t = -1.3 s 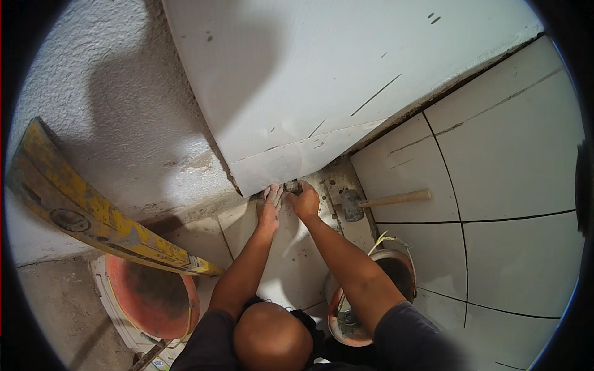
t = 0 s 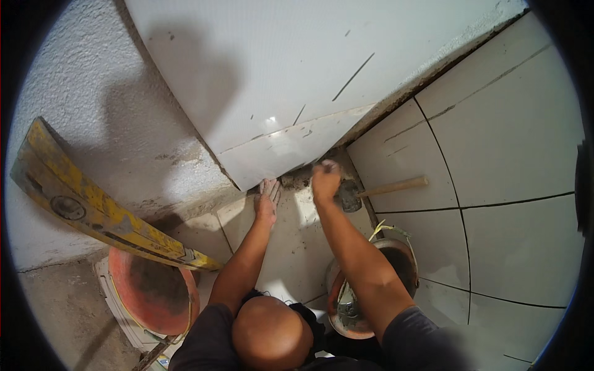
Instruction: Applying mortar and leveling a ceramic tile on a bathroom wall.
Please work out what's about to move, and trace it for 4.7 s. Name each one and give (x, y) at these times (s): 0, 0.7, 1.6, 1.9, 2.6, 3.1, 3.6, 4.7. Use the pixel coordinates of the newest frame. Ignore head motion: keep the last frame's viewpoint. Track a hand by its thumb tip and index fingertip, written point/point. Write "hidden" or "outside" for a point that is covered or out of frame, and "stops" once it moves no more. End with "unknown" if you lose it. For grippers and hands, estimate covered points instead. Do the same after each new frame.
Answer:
small dark stone shim: (328, 168) (315, 173) (286, 180) stops
left hand: (266, 180)/(266, 178) (265, 175)/(264, 173) (268, 181)/(267, 179) (268, 181)/(270, 178) (273, 189)/(264, 188) (231, 149)/(214, 143) (226, 147)/(211, 140) (219, 147)/(209, 140)
right hand: (318, 164)/(325, 162) (315, 169)/(320, 168) (283, 184)/(294, 175) (291, 180)/(302, 174) (381, 101)/(377, 100) (363, 102)/(366, 100) (359, 107)/(364, 99) (364, 104)/(369, 95)

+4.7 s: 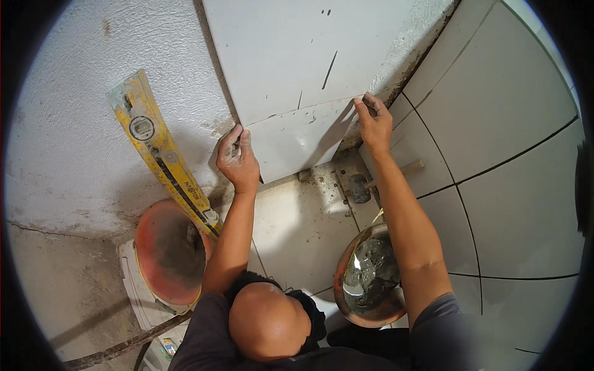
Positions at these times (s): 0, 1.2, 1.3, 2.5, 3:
left hand: (245, 131)/(238, 127) (256, 146)/(234, 133) (256, 146)/(234, 133) (339, 249)/(331, 230) (289, 353)/(275, 335)
right hand: (357, 99)/(364, 94) (361, 113)/(367, 104) (361, 114)/(367, 104) (402, 199)/(401, 197) (386, 293)/(384, 293)

